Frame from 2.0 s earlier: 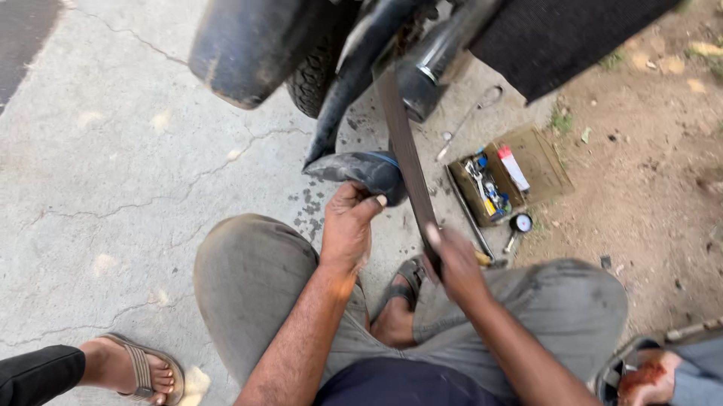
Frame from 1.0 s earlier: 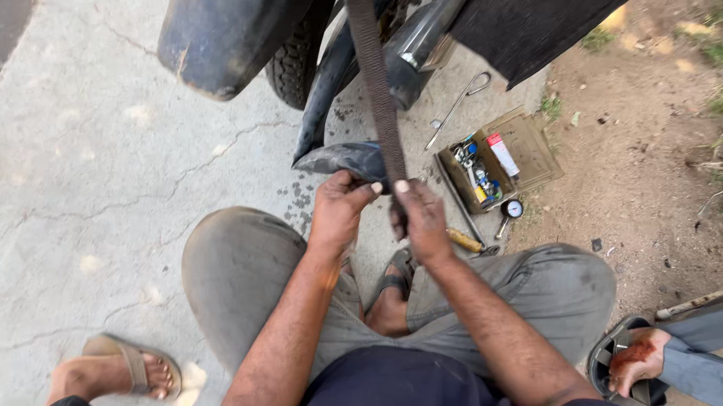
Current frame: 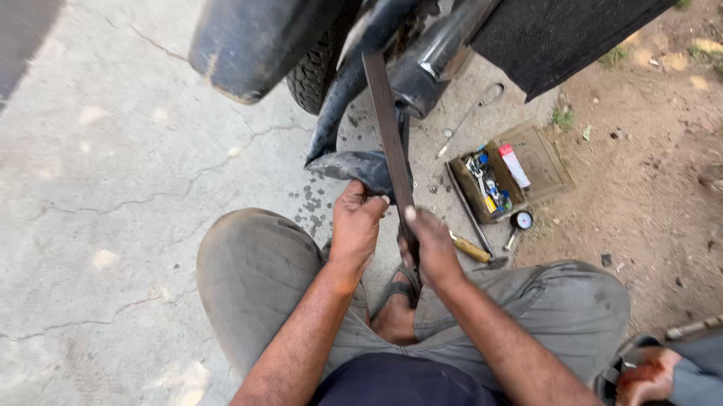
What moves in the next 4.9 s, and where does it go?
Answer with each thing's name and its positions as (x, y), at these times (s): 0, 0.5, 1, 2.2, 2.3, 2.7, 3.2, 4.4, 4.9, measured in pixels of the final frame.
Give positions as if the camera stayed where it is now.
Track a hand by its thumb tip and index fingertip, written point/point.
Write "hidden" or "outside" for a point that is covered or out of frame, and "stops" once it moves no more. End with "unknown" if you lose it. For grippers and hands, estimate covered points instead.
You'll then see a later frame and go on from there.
long flat metal file: (394, 156) (378, 188) (420, 114) (411, 146) hidden (429, 132) (430, 112) (425, 154) (429, 118)
black rubber inner tube: (361, 168) (353, 163) (363, 162) (353, 157) (358, 150) (362, 159) (365, 155) (363, 166) (368, 167)
left hand: (385, 196)/(387, 183) (368, 187)/(365, 178) (383, 192)/(381, 186) (367, 184)/(362, 177) (369, 185)/(365, 177) (372, 189)/(369, 180) (375, 192)/(376, 181) (376, 195)/(376, 185) (378, 197)/(380, 181)
right hand: (414, 214)/(408, 236) (435, 247)/(435, 264) (420, 205)/(415, 219) (428, 231)/(420, 245) (437, 265)/(426, 270) (429, 227)/(422, 243) (419, 195)/(410, 209) (432, 228)/(428, 248) (424, 198)/(419, 217)

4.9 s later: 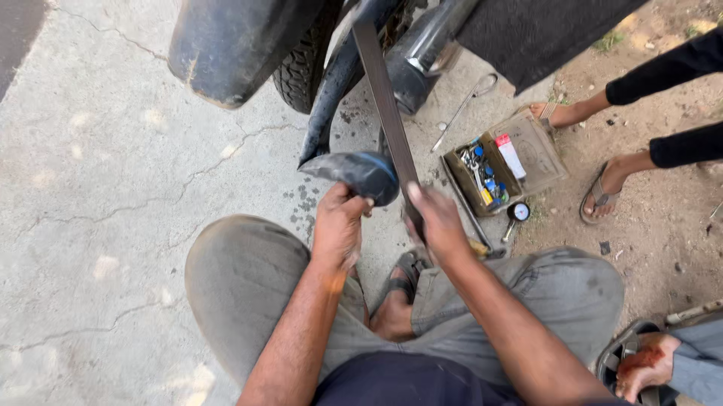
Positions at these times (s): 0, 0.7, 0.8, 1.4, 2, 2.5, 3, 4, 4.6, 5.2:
long flat metal file: (393, 130) (411, 202) (411, 238) (412, 238) (451, 193) (442, 221) (443, 246) stops
white and red glue tube: (509, 156) (509, 156) (509, 156) (509, 156) (509, 156) (509, 156) (488, 136) (367, 195) (393, 290) (356, 363)
left hand: (370, 201)/(371, 185) (367, 199)/(364, 187) (368, 199)/(367, 190) (371, 203)/(374, 193) (370, 199)/(373, 187) (375, 189)/(371, 172) (330, 176)/(350, 188) (354, 199)/(365, 195) (367, 198)/(367, 187) (368, 208)/(371, 198)
right hand: (416, 200)/(412, 219) (439, 245)/(434, 265) (439, 271)/(431, 283) (438, 268)/(431, 284) (429, 204)/(436, 201) (440, 232)/(445, 237) (485, 168)/(499, 170) (402, 230)/(386, 199) (414, 194)/(429, 197) (400, 240)/(399, 227)

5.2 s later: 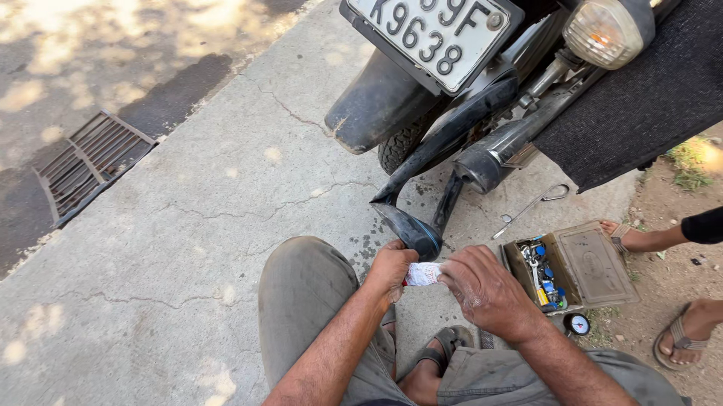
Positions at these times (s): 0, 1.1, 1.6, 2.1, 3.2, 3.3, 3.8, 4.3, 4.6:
white and red glue tube: (421, 274) (412, 267) (425, 268) (447, 247) (448, 193) (450, 192) (450, 194) stops
left hand: (416, 255)/(420, 247) (410, 250)/(412, 237) (410, 249)/(413, 232) (396, 222)/(405, 221) (401, 222)/(412, 222) (401, 222)/(411, 221) (401, 222)/(415, 223) (401, 223)/(415, 226) (398, 223)/(410, 222)
right hand: (442, 280)/(444, 267) (444, 277)/(443, 263) (457, 245)/(441, 268) (469, 268)/(453, 266) (470, 191)/(462, 203) (471, 192)/(462, 203) (475, 194)/(464, 204) stops

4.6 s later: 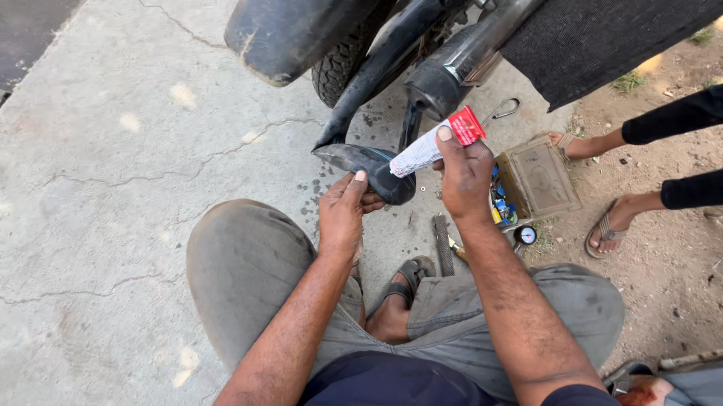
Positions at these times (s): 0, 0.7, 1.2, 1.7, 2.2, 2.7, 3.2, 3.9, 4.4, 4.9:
black rubber inner tube: (371, 167) (370, 166) (373, 167) (371, 167) (374, 166) (374, 158) (373, 159) (385, 156) (382, 153) (377, 155)
white and red glue tube: (435, 142) (439, 141) (438, 145) (437, 148) (447, 149) (438, 168) (395, 220) (386, 210) (382, 204) (376, 206)
left hand: (357, 175)/(370, 172) (358, 175)/(370, 171) (360, 176)/(372, 172) (358, 176)/(374, 176) (361, 174)/(374, 173) (413, 207)/(375, 160) (410, 213)/(376, 172) (404, 203)/(383, 162) (401, 198)/(384, 158) (398, 200)/(381, 163)
right hand: (443, 132)/(428, 146) (469, 125)/(453, 135) (468, 128)/(452, 135) (467, 130)/(451, 137) (476, 132)/(457, 146) (465, 149)/(451, 162) (406, 209)/(381, 219) (495, 160)/(497, 165) (490, 197)/(494, 198) (498, 203)/(497, 198)

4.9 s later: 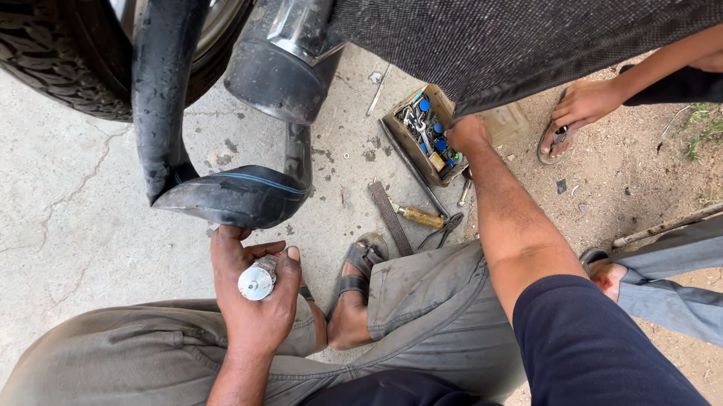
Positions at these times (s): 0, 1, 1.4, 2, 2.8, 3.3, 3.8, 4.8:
black rubber inner tube: (235, 196) (244, 195) (242, 192) (230, 214) (220, 240) (223, 236) stops
white and red glue tube: (259, 280) (262, 278) (264, 273) (273, 284) (287, 297) (291, 293) stops
thin metal pick tool: hidden hidden hidden (489, 113) (331, 357) (328, 353) (326, 380) (345, 369)
left hand: (291, 251)/(246, 207) (293, 248)/(251, 205) (294, 247)/(247, 203) (300, 266)/(238, 227) (302, 290)/(234, 254) (307, 287)/(236, 248) stops
right hand: (449, 135)/(447, 129) (430, 137)/(429, 130) (431, 133)/(439, 127) (472, 112)/(453, 121) (327, 369)/(315, 355) (323, 363)/(310, 352) (320, 385)/(306, 376) (341, 373)/(330, 363)

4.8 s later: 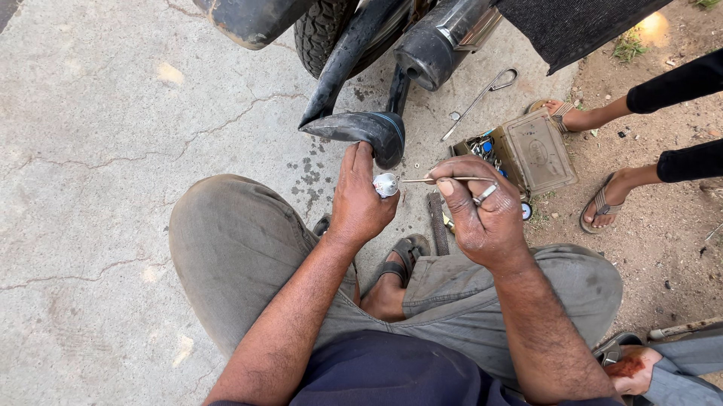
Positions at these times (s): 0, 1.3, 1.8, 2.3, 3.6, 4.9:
white and red glue tube: (385, 185) (390, 189) (388, 187) (365, 179) (352, 178) (355, 175)
thin metal pick tool: (445, 179) (427, 160) (443, 222) (463, 164) (425, 164) hidden
left hand: (395, 188)/(368, 139) (397, 190)/(371, 138) (394, 187)/(371, 141) (392, 180)/(364, 143) (382, 176)/(359, 143) (384, 178)/(364, 142)
right hand: (442, 181)/(436, 175) (435, 147)/(426, 162) (449, 202)/(443, 223) (473, 154)/(469, 161) (431, 166)/(420, 155) (507, 173)/(509, 169)

